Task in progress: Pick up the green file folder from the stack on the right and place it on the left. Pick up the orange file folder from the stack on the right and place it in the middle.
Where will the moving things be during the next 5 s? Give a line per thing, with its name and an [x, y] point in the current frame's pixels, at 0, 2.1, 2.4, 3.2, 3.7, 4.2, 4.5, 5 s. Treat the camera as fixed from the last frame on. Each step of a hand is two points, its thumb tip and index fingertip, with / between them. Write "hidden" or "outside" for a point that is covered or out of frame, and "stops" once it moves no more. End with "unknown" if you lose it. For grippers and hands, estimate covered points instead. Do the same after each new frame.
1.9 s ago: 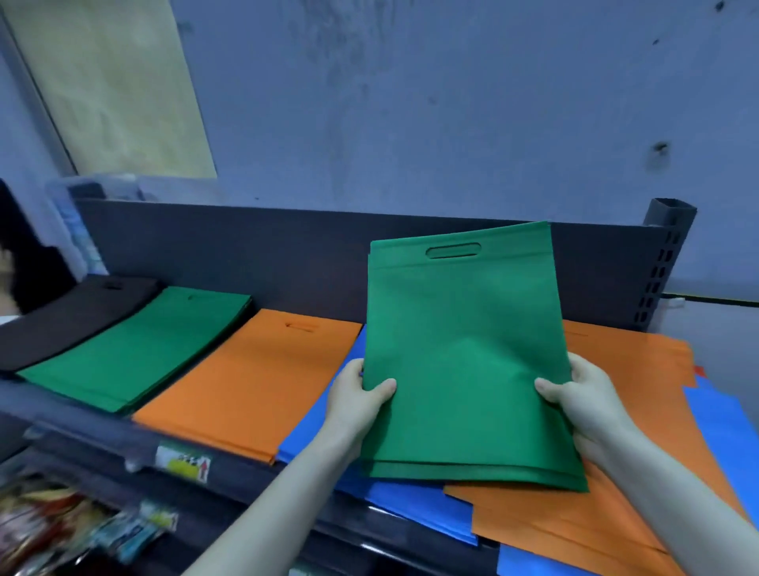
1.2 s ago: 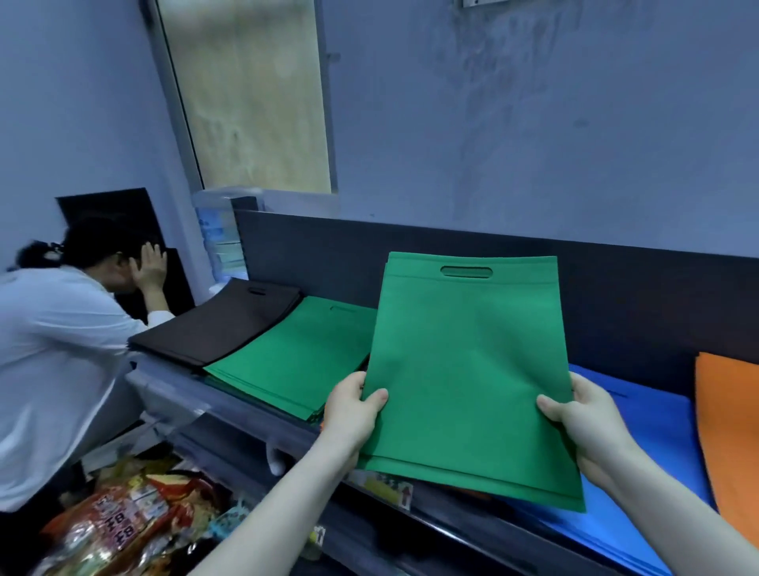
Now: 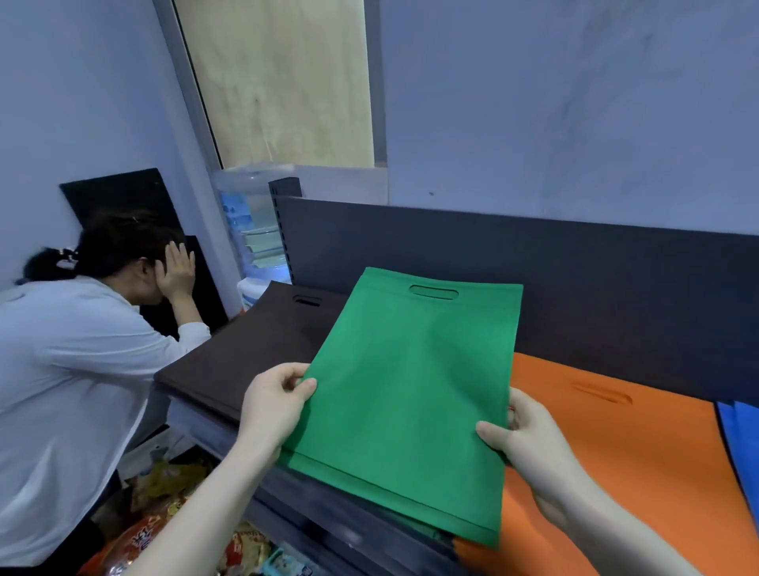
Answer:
green fabric folders: [409, 392] [373, 386] stops
right hand: [477, 430]/[469, 392] outside unknown

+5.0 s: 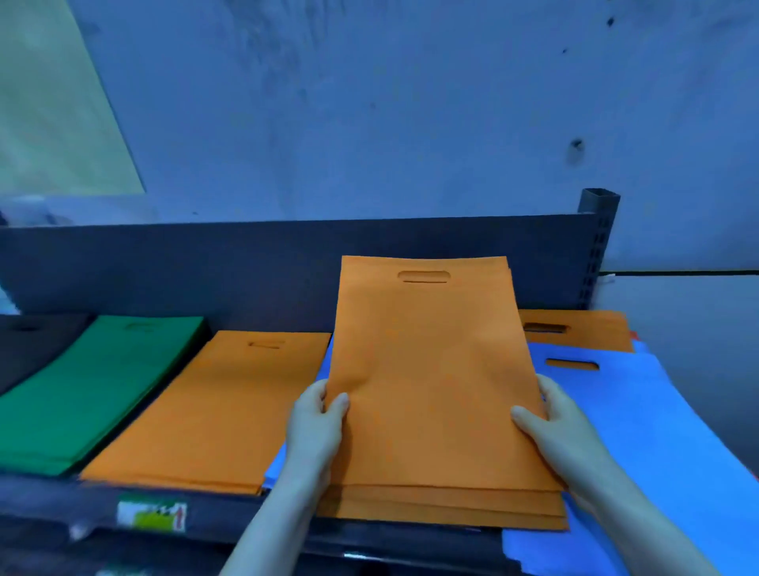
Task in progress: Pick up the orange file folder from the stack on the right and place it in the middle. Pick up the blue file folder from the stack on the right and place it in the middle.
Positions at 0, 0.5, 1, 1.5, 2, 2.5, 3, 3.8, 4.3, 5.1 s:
orange fabric folders: [435, 386] [294, 383] [212, 361] [237, 406] [236, 408] [222, 399] stops
blue fabric folders: [646, 451] [646, 451] [646, 451] [646, 451] [646, 451] [646, 451] [646, 451] [628, 471] [600, 428] [345, 362]
left hand: [346, 394]/[358, 385] [187, 387]/[190, 371] [105, 357]/[115, 342] [153, 401]/[159, 387] [150, 394]/[153, 391] [354, 385]/[361, 355] [493, 410]/[493, 378] [527, 427]/[492, 418] [485, 387]/[488, 387] [284, 335]/[303, 338]
right hand: [513, 410]/[509, 375] [362, 401]/[354, 359] [259, 392]/[256, 356] [269, 419]/[284, 413] [272, 415]/[277, 422] [447, 397]/[456, 367] [670, 457]/[662, 417] [693, 477]/[710, 471] [698, 445]/[716, 402] [449, 389]/[431, 359]

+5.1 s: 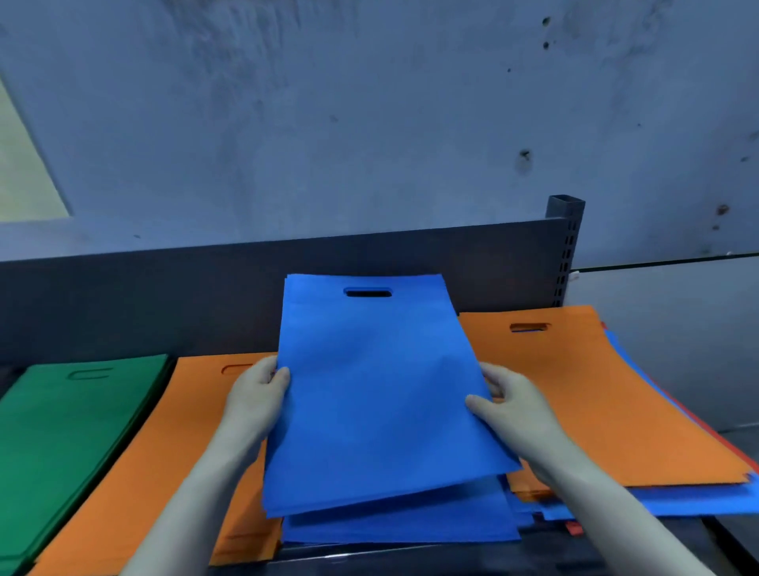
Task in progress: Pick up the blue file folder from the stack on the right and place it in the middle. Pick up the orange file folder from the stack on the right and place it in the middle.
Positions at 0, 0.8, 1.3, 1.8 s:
blue fabric folders: [379, 390] [369, 435] [394, 443] [394, 443]
left hand: [286, 366]/[307, 366] [318, 419]/[319, 411] [342, 400]/[334, 361] [474, 383]/[470, 355]
right hand: [469, 400]/[447, 373] [473, 449]/[475, 450] unknown

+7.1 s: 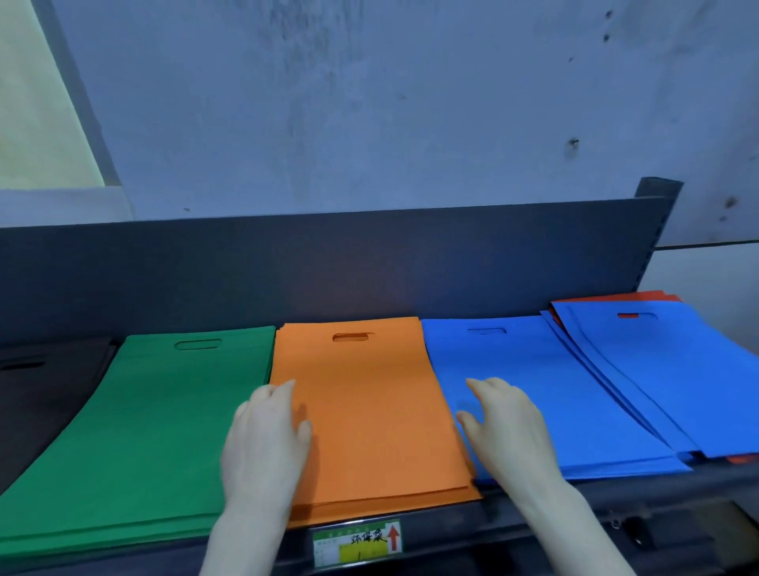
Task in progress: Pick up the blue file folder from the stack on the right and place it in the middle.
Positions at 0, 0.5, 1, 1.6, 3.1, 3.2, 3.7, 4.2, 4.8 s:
blue fabric folders: [676, 374] [676, 374] [676, 374] [672, 383] [624, 380] [627, 378] [651, 389] [620, 363] [524, 404]
left hand: [312, 432]/[297, 389] [519, 398]/[505, 355] [626, 377]/[616, 358] [610, 354]/[611, 343] [570, 359]/[570, 350] [571, 363]/[577, 354] [601, 369]/[589, 362] [563, 338]/[555, 335] [454, 393]/[458, 375]
right hand: [459, 403]/[467, 387] [619, 411]/[616, 378] [756, 403]/[737, 375] outside/[756, 352] [750, 375]/[736, 349] [749, 368]/[736, 345] [752, 377]/[730, 356] [715, 353]/[704, 330] [611, 396]/[626, 393]

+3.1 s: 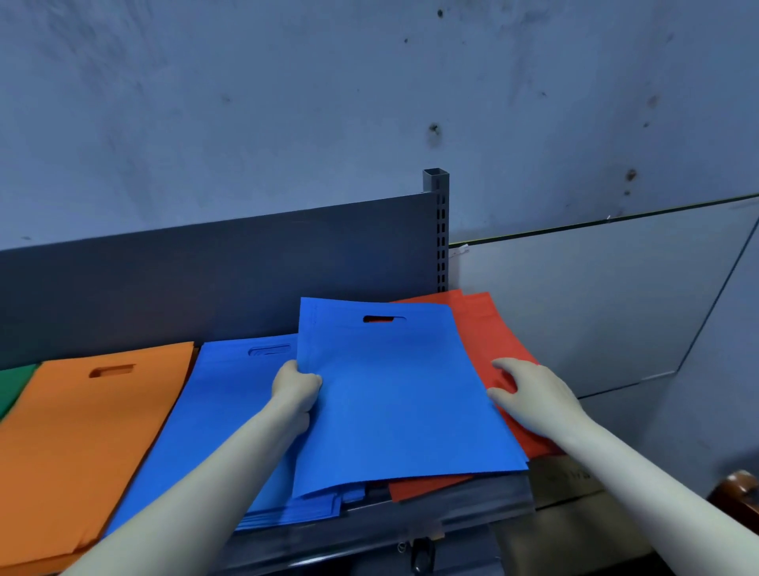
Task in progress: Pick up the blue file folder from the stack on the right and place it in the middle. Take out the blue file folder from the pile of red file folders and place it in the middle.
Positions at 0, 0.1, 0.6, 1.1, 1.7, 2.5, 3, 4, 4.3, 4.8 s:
blue fabric folders: [397, 394] [397, 392] [407, 405] [313, 390] [237, 438] stops
red fabric folders: [492, 344] [492, 344] [492, 344] [492, 344] [492, 344] [492, 344] [492, 344] [461, 382] [460, 382] [456, 376]
blue fabric folders: hidden hidden hidden hidden hidden hidden hidden [520, 457] [537, 445] [522, 440]
left hand: [313, 381]/[318, 370] [312, 385]/[319, 375] [336, 391]/[335, 382] [232, 371]/[234, 366] [146, 435]/[167, 412] [215, 382]/[221, 348] [446, 422]/[440, 384] [483, 412]/[480, 389] [508, 449]/[489, 396] [502, 437]/[480, 396]
right hand: [488, 387]/[493, 355] [486, 379]/[491, 351] [480, 391]/[480, 364] [393, 376]/[377, 351] [322, 424]/[325, 422] [409, 398]/[412, 376] [560, 401]/[554, 379] [574, 416]/[565, 394] [557, 417]/[544, 391] [555, 436]/[553, 395]

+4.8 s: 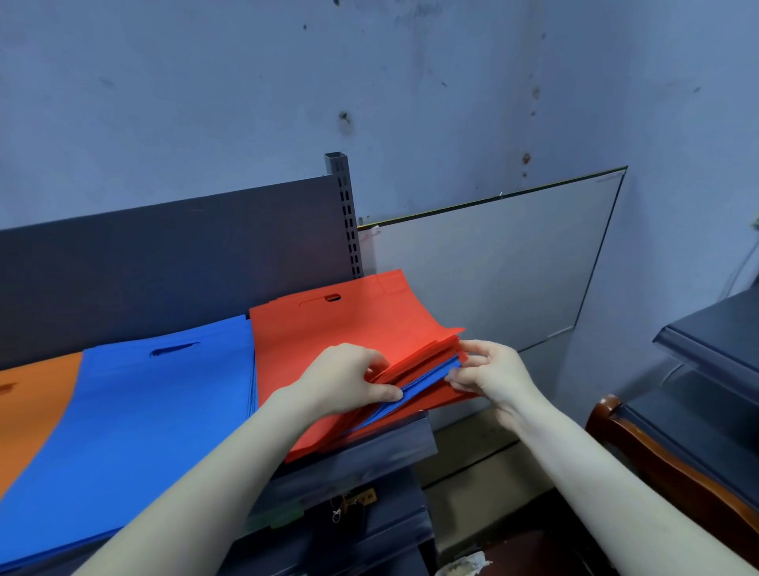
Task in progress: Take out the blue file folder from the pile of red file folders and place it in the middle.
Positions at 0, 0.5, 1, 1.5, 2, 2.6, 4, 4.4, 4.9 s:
red fabric folders: [346, 336] [346, 333] [346, 332] [343, 335] [343, 330] [344, 333] [336, 318] [346, 333] [354, 357]
blue fabric folders: [415, 387] [410, 385] [418, 402] [418, 402] [418, 402] [418, 402] [417, 310] [445, 257] [485, 174]
left hand: [404, 391]/[387, 359] [394, 383]/[363, 379] [398, 385]/[375, 376] [400, 376]/[386, 366] [393, 357]/[374, 363] [399, 363]/[373, 372] [347, 339]/[365, 320] [390, 367]/[386, 363] [405, 303]/[413, 334]
right hand: [451, 384]/[450, 350] [456, 358]/[456, 346] [442, 345]/[435, 336] [437, 337]/[440, 334] [459, 395]/[455, 381] [448, 350]/[436, 352] [465, 290]/[439, 278] [519, 222]/[488, 212] [614, 160]/[595, 131]

